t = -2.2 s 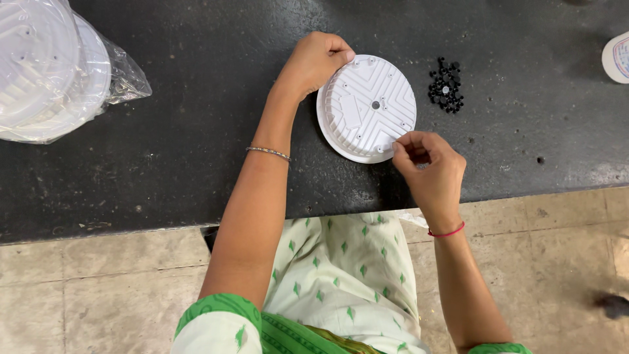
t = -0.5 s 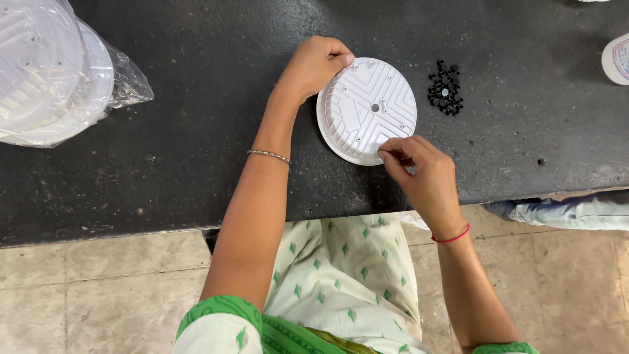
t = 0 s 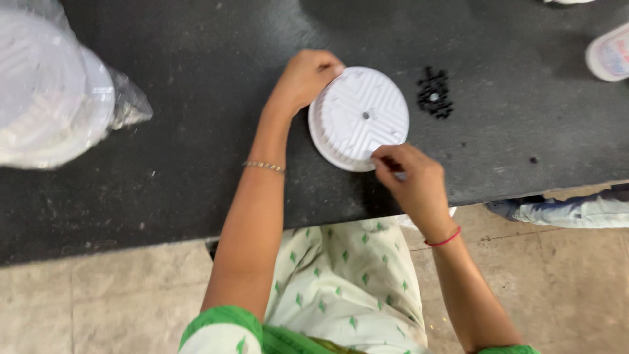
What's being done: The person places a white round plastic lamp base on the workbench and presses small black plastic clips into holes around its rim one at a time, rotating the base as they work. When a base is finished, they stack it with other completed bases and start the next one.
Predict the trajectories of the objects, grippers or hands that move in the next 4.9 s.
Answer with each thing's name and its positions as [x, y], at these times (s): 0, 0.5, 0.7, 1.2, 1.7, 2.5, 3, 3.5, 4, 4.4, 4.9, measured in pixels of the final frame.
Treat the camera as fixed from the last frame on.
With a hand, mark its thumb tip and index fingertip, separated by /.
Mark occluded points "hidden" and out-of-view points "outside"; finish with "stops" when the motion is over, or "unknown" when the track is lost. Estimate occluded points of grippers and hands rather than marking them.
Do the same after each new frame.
white round lamp base: [359, 118] [342, 120] [340, 120] [340, 121] [334, 120] [339, 121] [360, 121] stops
left hand: [338, 70]/[340, 69] [319, 73]/[321, 74] [317, 72]/[320, 75] [318, 71]/[320, 75] [310, 74]/[314, 76] [316, 73]/[319, 75] [340, 72]/[341, 71] [347, 72]/[345, 71] stops
right hand: [374, 163]/[377, 154] [362, 164]/[364, 157] [360, 164]/[361, 158] [358, 164]/[361, 160] [353, 162]/[358, 159] [363, 161]/[366, 151] [388, 90]/[390, 82] [371, 75]/[370, 65] stops

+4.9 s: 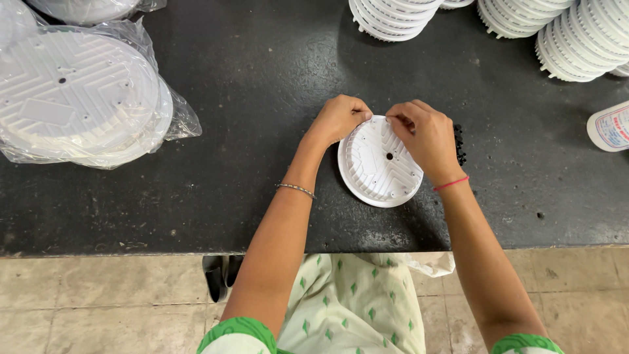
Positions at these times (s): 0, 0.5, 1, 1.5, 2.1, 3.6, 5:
white round lamp base: [381, 160] [382, 160] [381, 159] [381, 161] [382, 160] outside outside
left hand: [369, 116]/[369, 116] [370, 116]/[370, 115] [370, 117]/[370, 118] [368, 117]/[369, 116] [368, 117]/[369, 117] outside [39, 87]/[23, 90]
right hand: [391, 121]/[391, 114] [390, 123]/[389, 114] [383, 123]/[380, 116] [379, 123]/[379, 117] [379, 125]/[379, 116] [449, 182]/[449, 177] [438, 166]/[440, 166]

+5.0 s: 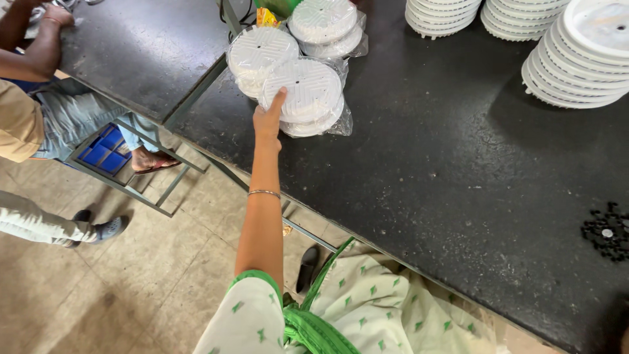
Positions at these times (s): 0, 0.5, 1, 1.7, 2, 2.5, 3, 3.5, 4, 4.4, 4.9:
white round lamp base pair: [301, 90] [325, 88] [471, 194] [482, 217] [488, 223] [481, 228] [475, 225] [489, 221] [485, 215] [513, 240] [475, 228]
clear plastic bag: [303, 89] [329, 88] [472, 193] [478, 219] [484, 225] [472, 230] [475, 231] [482, 231] [489, 235] [515, 266] [471, 240]
left hand: [283, 87]/[274, 90] [318, 85]/[293, 75] [465, 196]/[467, 161] [491, 214]/[492, 206] [492, 217]/[493, 204] [483, 231]/[484, 222] [465, 216]/[480, 206] [472, 230]/[491, 210] [459, 216]/[489, 204] [503, 260]/[542, 242] [481, 265]/[505, 250]
right hand: [609, 280]/[611, 281] [625, 287]/outside [482, 217]/[525, 177] [505, 230]/[510, 222] [522, 239]/[522, 238] [491, 243]/[497, 232] [518, 246]/[513, 240] [498, 254]/[524, 233] [546, 288]/[541, 291] [523, 314]/[567, 287] outside

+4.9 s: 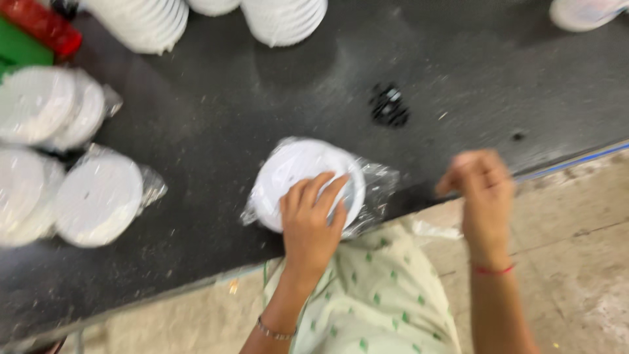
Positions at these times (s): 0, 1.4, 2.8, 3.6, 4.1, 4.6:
white round lamp base pair: [308, 187] [314, 188] [315, 131] stops
clear plastic bag: [322, 190] [338, 187] [338, 223] hidden hidden hidden
left hand: [341, 202]/[343, 179] [267, 194]/[267, 192] [302, 232]/[304, 222] [289, 223]/[292, 208] [255, 236]/[254, 221] [267, 226]/[268, 214]
right hand: [455, 161]/[450, 170] [366, 176]/[360, 166] [367, 240]/[361, 212] [433, 193]/[436, 191] [418, 195]/[420, 192] [424, 182]/[426, 179]

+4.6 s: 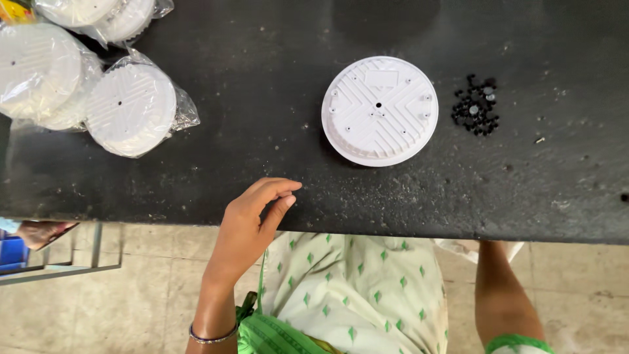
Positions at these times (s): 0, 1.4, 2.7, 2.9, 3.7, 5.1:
white round lamp base pair: [379, 110] [374, 111] [371, 121] [370, 111] [363, 104] [365, 107]
left hand: [293, 198]/[297, 185] [344, 70]/[350, 64] [342, 76]/[345, 75] [343, 64]/[346, 64] [331, 69]/[336, 67] [340, 60]/[344, 56]
right hand: [465, 191]/[469, 188] [456, 195]/[461, 189] [449, 193]/[453, 185] [442, 200]/[447, 191] [525, 149]/[526, 138] [470, 150]/[474, 140]

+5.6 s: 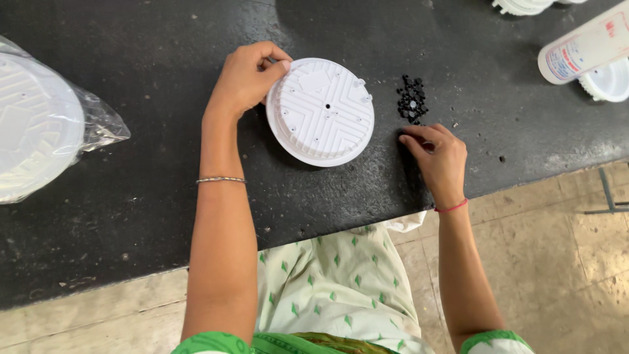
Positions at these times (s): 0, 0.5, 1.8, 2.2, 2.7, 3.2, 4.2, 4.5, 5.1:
white round lamp base pair: [320, 111] [329, 110] [332, 110] [333, 109] [329, 112] [327, 118] stops
small black plastic clip: [401, 133] [342, 103] [334, 104] [336, 103] hidden hidden hidden hidden hidden
left hand: [285, 65]/[286, 65] [298, 63]/[297, 58] [302, 64]/[302, 60] [302, 63]/[302, 60] [300, 65]/[300, 60] [299, 71]/[298, 62] stops
right hand: [405, 137]/[409, 128] [352, 107]/[351, 94] [340, 106]/[337, 98] [347, 95]/[343, 73] [337, 110]/[317, 41] [336, 117]/[310, 49] [334, 114]/[295, 66] stops

